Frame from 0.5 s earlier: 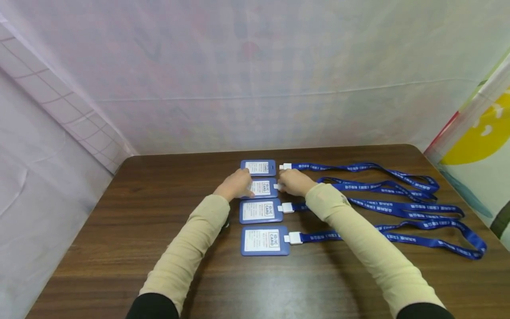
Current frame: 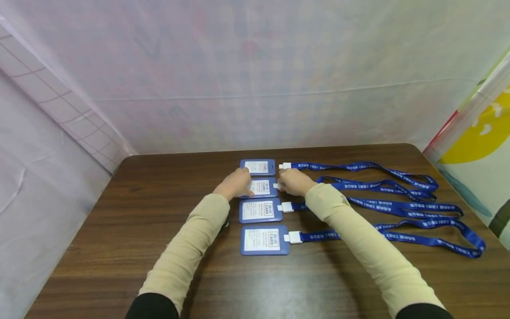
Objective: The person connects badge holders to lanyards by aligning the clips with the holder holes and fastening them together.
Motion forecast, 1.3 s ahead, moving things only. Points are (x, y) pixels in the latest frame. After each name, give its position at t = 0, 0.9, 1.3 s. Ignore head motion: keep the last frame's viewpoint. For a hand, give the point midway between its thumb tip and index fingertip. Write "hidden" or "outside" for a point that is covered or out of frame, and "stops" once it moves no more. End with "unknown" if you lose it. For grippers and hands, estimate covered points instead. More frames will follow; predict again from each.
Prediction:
left hand: (249, 192) (250, 185) (238, 181)

